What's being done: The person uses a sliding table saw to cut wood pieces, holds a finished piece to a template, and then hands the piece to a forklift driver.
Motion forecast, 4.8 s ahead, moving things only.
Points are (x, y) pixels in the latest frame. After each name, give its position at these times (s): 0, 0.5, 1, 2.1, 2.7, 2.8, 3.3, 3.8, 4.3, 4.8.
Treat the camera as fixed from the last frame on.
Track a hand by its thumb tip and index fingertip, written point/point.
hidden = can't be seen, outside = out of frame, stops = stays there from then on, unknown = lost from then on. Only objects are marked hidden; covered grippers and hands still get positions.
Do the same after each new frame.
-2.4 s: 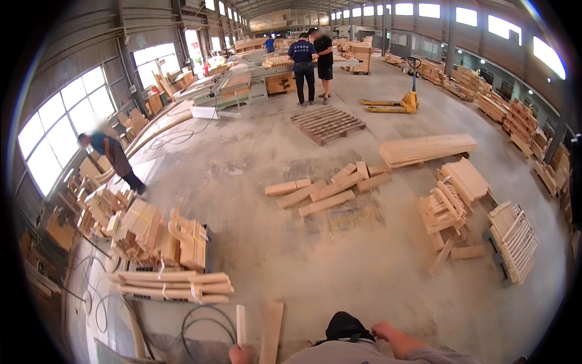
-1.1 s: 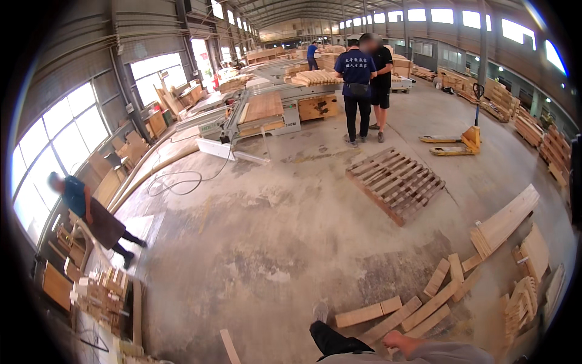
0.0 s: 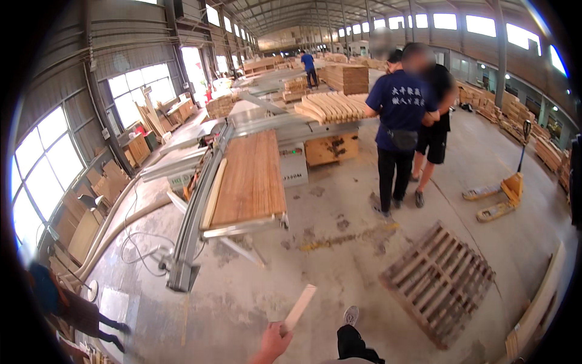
curved pale wooden strip: (293, 318) (308, 221) (292, 171) (256, 163) (254, 155) (254, 156) (253, 154) (259, 159) (256, 161) (261, 159)
left hand: (292, 333)/(282, 326) (308, 234)/(302, 231) (292, 175)/(287, 178) (260, 163)/(254, 163) (261, 156)/(255, 158) (260, 156)/(254, 158) (260, 156)/(253, 157) (264, 158)/(256, 159) stops
right hand: outside (380, 220)/(381, 222) (372, 220)/(374, 220) (298, 171)/(299, 174) (299, 162)/(298, 166) (300, 161)/(298, 164) (279, 170)/(279, 172) stops

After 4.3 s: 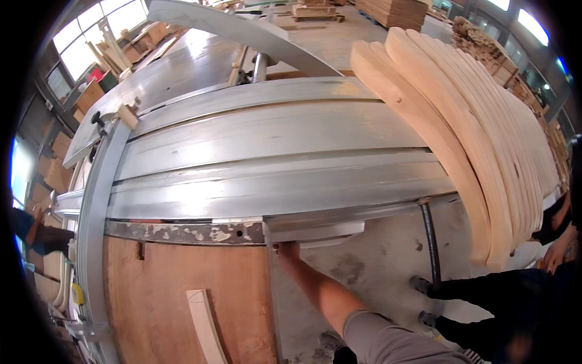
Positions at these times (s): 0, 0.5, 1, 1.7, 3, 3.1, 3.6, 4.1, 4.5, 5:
curved pale wooden strip: (210, 344) (223, 352) (223, 355) (228, 343) (234, 338) (233, 333) (233, 346) (221, 330) (233, 330) (232, 328)
left hand: outside outside outside (239, 363)/(224, 363) outside outside outside (243, 351)/(229, 349) (245, 346)/(227, 345) (248, 344)/(230, 344)
right hand: (281, 233)/(280, 233) (288, 230)/(286, 231) (286, 230)/(283, 235) (324, 304)/(324, 302) (302, 227)/(298, 203) (303, 228)/(299, 204) (297, 218)/(296, 199) (330, 335)/(327, 327) (367, 342)/(372, 337) (370, 328)/(372, 321)

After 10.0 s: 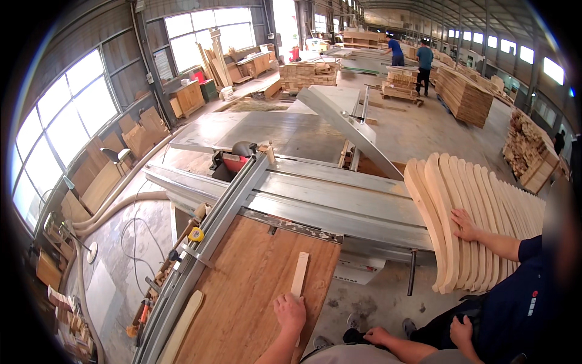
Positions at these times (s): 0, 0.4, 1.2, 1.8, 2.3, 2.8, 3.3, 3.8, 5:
curved pale wooden strip: (297, 287) (297, 286) (302, 289) (314, 286) (315, 297) (311, 290) (283, 277) (225, 219) (213, 226)
left hand: (302, 299)/(291, 297) (302, 300)/(290, 298) (305, 301)/(297, 300) (313, 312)/(301, 309) (314, 318)/(302, 315) (310, 308)/(300, 305) (288, 286)/(277, 284) (224, 235)/(216, 231) (217, 236)/(210, 233)
right hand: (362, 338)/(364, 336) (362, 336)/(364, 335) (280, 192)/(287, 202) (265, 155)/(272, 164) (265, 157)/(270, 161) (268, 183)/(277, 190) (373, 262)/(378, 259) (398, 287)/(402, 283) (409, 292)/(419, 292)

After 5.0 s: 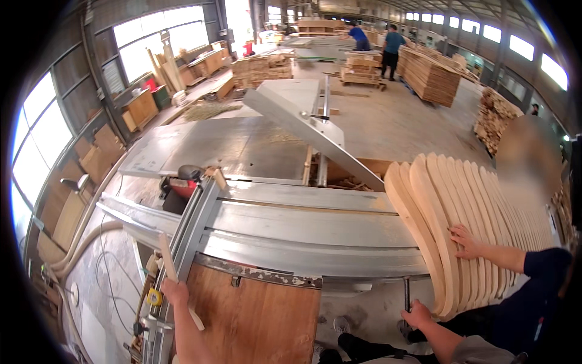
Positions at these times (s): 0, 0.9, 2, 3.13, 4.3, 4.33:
curved pale wooden strip: (172, 273) (178, 277) (230, 211) (246, 125) (295, 275) (293, 280)
saw's sliding table with fence and wooden deck: (309, 232) (303, 230) (263, 213) (273, 226) (322, 235) (322, 235)
small wooden offcut block: (221, 179) (221, 179) (221, 179) (286, 192) (390, 208) (390, 208)
left hand: (178, 283)/(171, 281) (185, 287)/(174, 282) (232, 246)/(216, 237) (190, 281)/(177, 272) (303, 295)/(287, 283) (299, 299)/(284, 288)
right hand: (402, 312)/(412, 308) (400, 308)/(413, 304) (226, 223)/(224, 225) (249, 134)/(249, 135) (316, 251)/(320, 247) (329, 245)/(333, 240)

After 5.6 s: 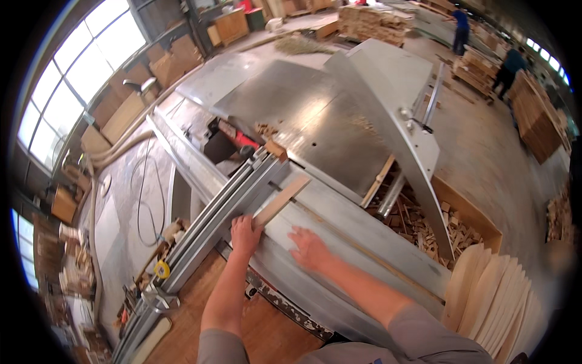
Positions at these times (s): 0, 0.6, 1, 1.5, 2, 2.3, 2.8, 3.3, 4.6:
curved pale wooden strip: (264, 217) (263, 209) (262, 197) (267, 194) (266, 189) (266, 188) (265, 190) (263, 186) (251, 179)
saw's sliding table with fence and wooden deck: (332, 264) (318, 239) (318, 239) (318, 239) (318, 239) (318, 239) (318, 239) (310, 227) (296, 219)
left hand: (261, 229)/(251, 215) (244, 251)/(232, 245) (239, 248)/(227, 239) (250, 215)/(231, 191) (249, 211)/(228, 191) (249, 211)/(228, 192) (249, 212)/(229, 193) (246, 208)/(227, 190) (236, 200)/(217, 182)
right hand: (294, 252)/(293, 237) (276, 226)/(274, 205) (266, 212)/(269, 197) (271, 189)/(273, 197) (270, 185)/(272, 190) (270, 185)/(272, 190) (269, 191)/(271, 193) (265, 183)/(267, 190) (255, 178)/(256, 181)

